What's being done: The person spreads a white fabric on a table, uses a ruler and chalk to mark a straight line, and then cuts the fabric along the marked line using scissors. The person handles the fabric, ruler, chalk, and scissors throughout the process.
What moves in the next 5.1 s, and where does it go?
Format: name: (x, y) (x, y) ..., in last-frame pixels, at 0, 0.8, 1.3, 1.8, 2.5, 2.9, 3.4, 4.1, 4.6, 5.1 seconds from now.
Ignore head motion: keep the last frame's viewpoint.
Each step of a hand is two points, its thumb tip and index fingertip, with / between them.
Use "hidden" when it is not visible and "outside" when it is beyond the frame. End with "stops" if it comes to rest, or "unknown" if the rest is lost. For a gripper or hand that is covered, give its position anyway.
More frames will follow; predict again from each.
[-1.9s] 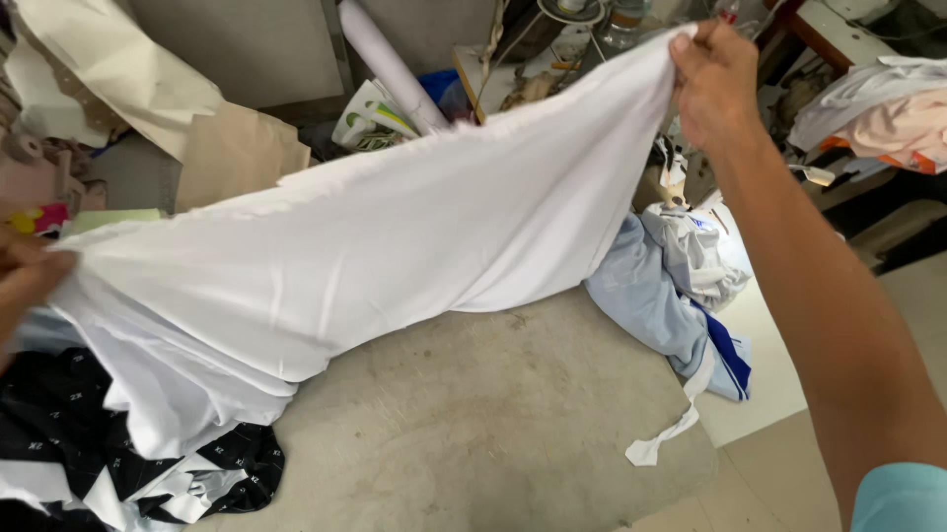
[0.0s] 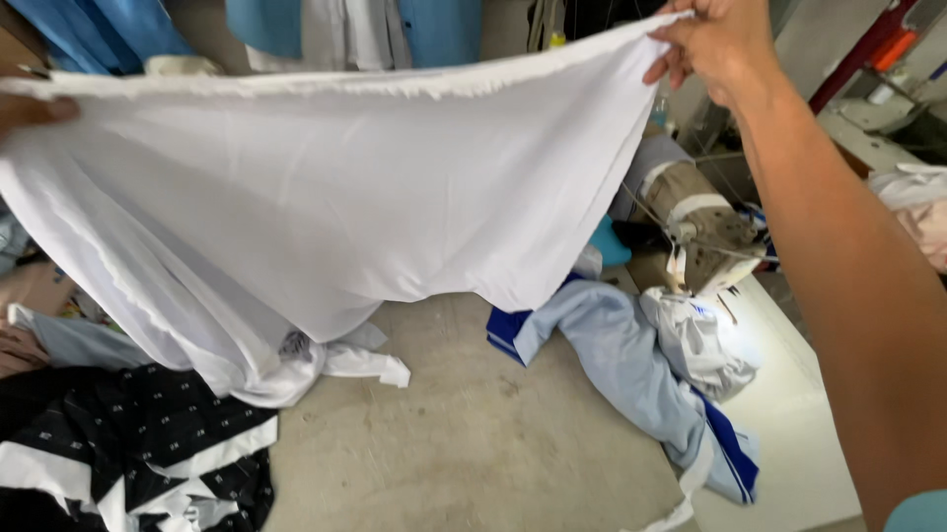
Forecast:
large white fabric: (340, 199) hidden hidden (382, 435) (378, 472) (371, 460) (370, 452) (368, 426) (372, 422) (376, 419)
light blue shirt with navy trim: (621, 355) (621, 355) (621, 355) (621, 355) (621, 355) (621, 355) (642, 332) (667, 354) stops

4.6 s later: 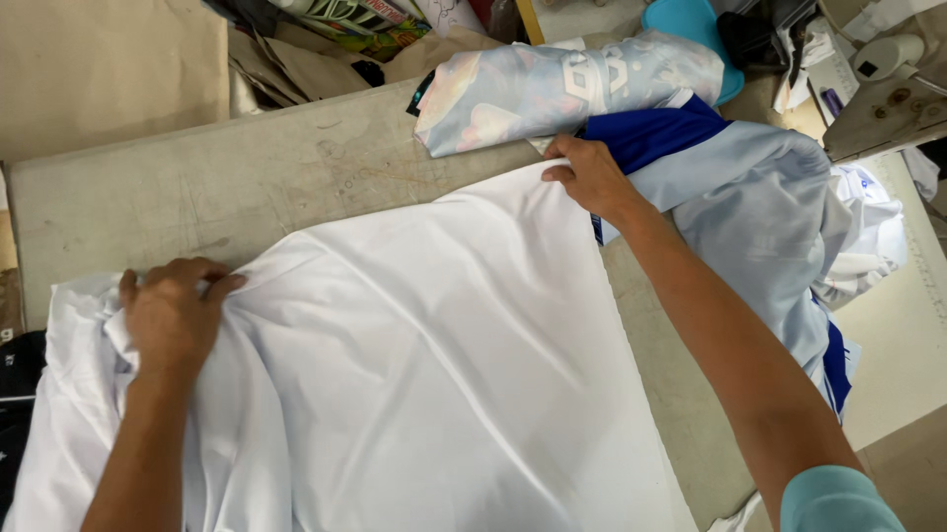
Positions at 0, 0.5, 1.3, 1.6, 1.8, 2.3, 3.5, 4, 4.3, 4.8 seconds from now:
large white fabric: (370, 384) (372, 373) (349, 374) (378, 391) (399, 421) (395, 470) (351, 449) (343, 455) (337, 459) (311, 381)
left hand: (237, 277)/(215, 267) (150, 271)/(165, 256) (317, 321)/(295, 280) (369, 425)/(359, 386) (401, 500)/(377, 463) outside outside outside outside (197, 322)/(146, 346)
right hand: (545, 169)/(549, 162) (531, 154)/(538, 154) (504, 253)/(514, 206) (544, 327)/(553, 278) (591, 384)/(598, 341) outside outside outside (673, 513)/(646, 512) (557, 231)/(550, 226)

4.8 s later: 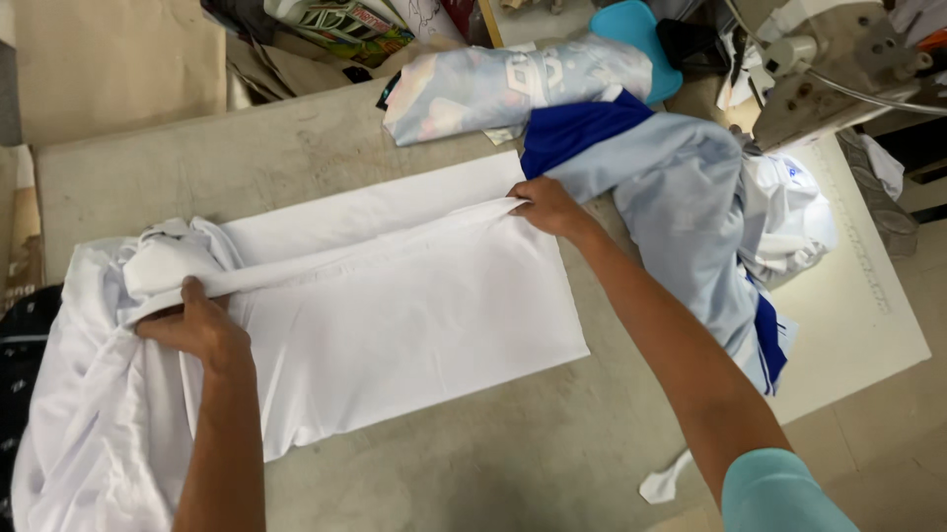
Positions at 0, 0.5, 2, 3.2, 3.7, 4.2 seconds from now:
large white fabric: (289, 340) (301, 325) (317, 387) (475, 308) stops
left hand: (188, 280)/(143, 300) (199, 254)/(158, 267) (345, 305)/(343, 292) (384, 334)/(356, 284) (732, 428)/(731, 398) (812, 336)/(817, 320)
right hand: (515, 211)/(510, 207) (510, 185)/(501, 183) (533, 240)/(537, 240) (466, 427)/(465, 408) unknown

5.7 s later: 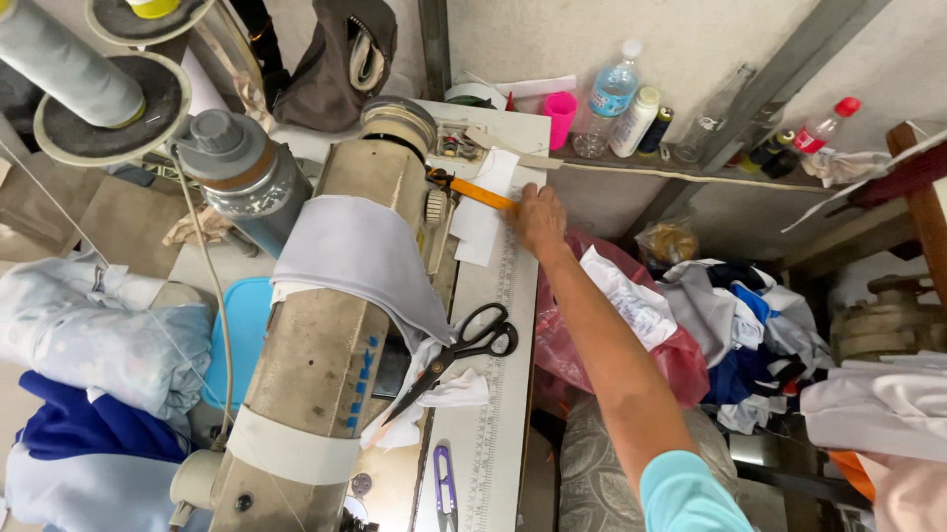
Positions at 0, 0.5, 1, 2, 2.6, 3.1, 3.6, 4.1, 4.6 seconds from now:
orange ruler: (476, 192) (474, 197) (480, 250) hidden outside outside outside outside outside
right hand: (513, 207)/(520, 194) (508, 219)/(517, 210) (522, 276)/(521, 269) outside outside outside outside outside outside

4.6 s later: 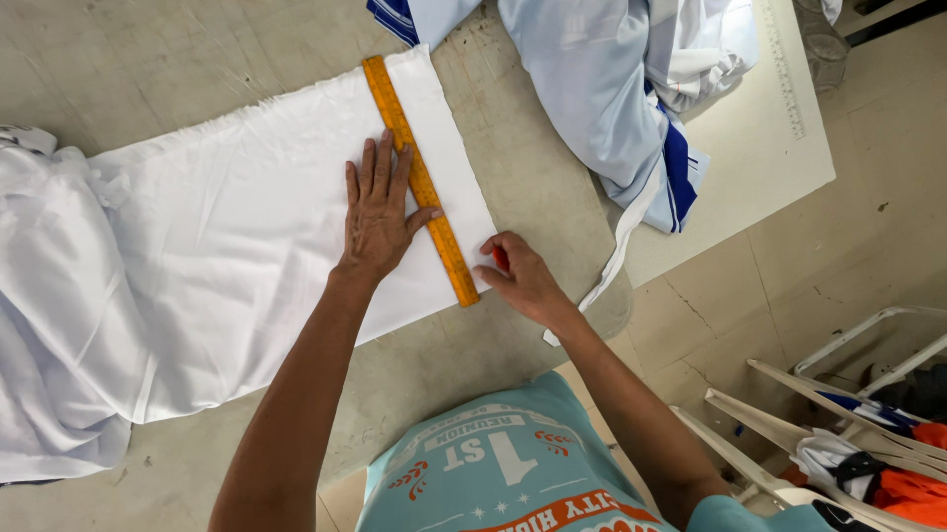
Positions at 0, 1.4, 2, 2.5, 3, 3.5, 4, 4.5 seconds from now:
orange ruler: (420, 182) (425, 190) (421, 181) (416, 180) (328, 279) (332, 306) stops
red-orange tailor's chalk: (500, 257) (399, 72) (486, 300) (503, 267) (470, 264) (506, 216) (511, 230) (448, 278)
left hand: (442, 209)/(409, 147) (445, 222)/(403, 142) (443, 219)/(406, 141) (431, 204)/(398, 180) (400, 285)/(381, 275) (375, 292)/(368, 283) stops
right hand: (480, 272)/(486, 254) (406, 81)/(397, 73) (488, 305)/(487, 293) (487, 273)/(489, 264) (448, 280)/(455, 267) (474, 220)/(487, 210) (510, 238)/(505, 225) (447, 283)/(452, 271)

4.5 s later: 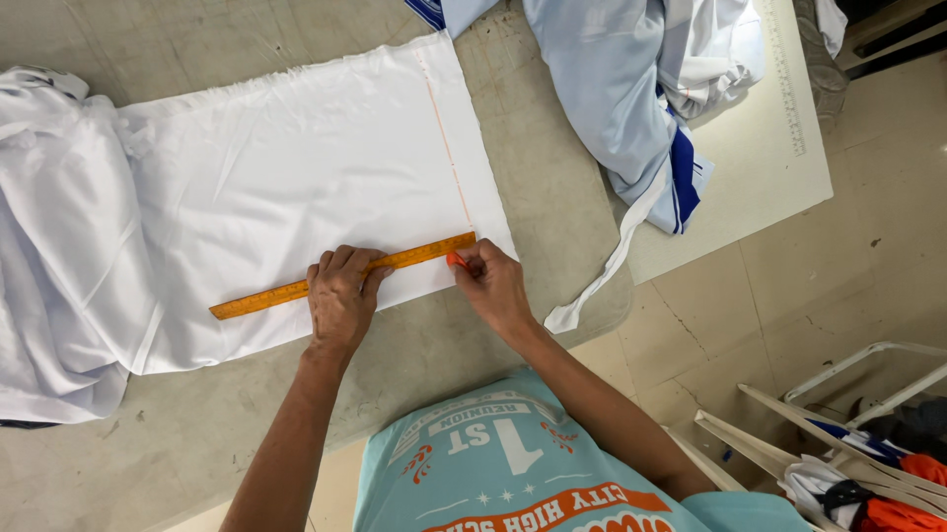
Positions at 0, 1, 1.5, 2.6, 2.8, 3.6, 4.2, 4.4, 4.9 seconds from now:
orange ruler: (343, 275) (344, 275) (290, 178) (306, 161) (307, 160) (306, 162) (310, 150) (375, 154) (408, 184)
red-orange tailor's chalk: (456, 260) (455, 263) (474, 280) (464, 233) (447, 171) (419, 142) (447, 165) (458, 191) (477, 239)
left hand: (388, 267)/(381, 259) (390, 267)/(383, 260) (345, 171)/(334, 160) (351, 153)/(342, 143) (348, 155)/(342, 143) (349, 156)/(342, 145) (347, 134)/(335, 123) (382, 133)/(362, 126) (415, 163)/(369, 119)
right hand: (455, 265)/(460, 253) (457, 268)/(460, 262) (476, 286)/(477, 279) (467, 236)/(468, 229) (447, 182)/(451, 176) (421, 152)/(422, 147) (449, 170)/(449, 163) (469, 197)/(456, 185) (444, 281)/(464, 236)

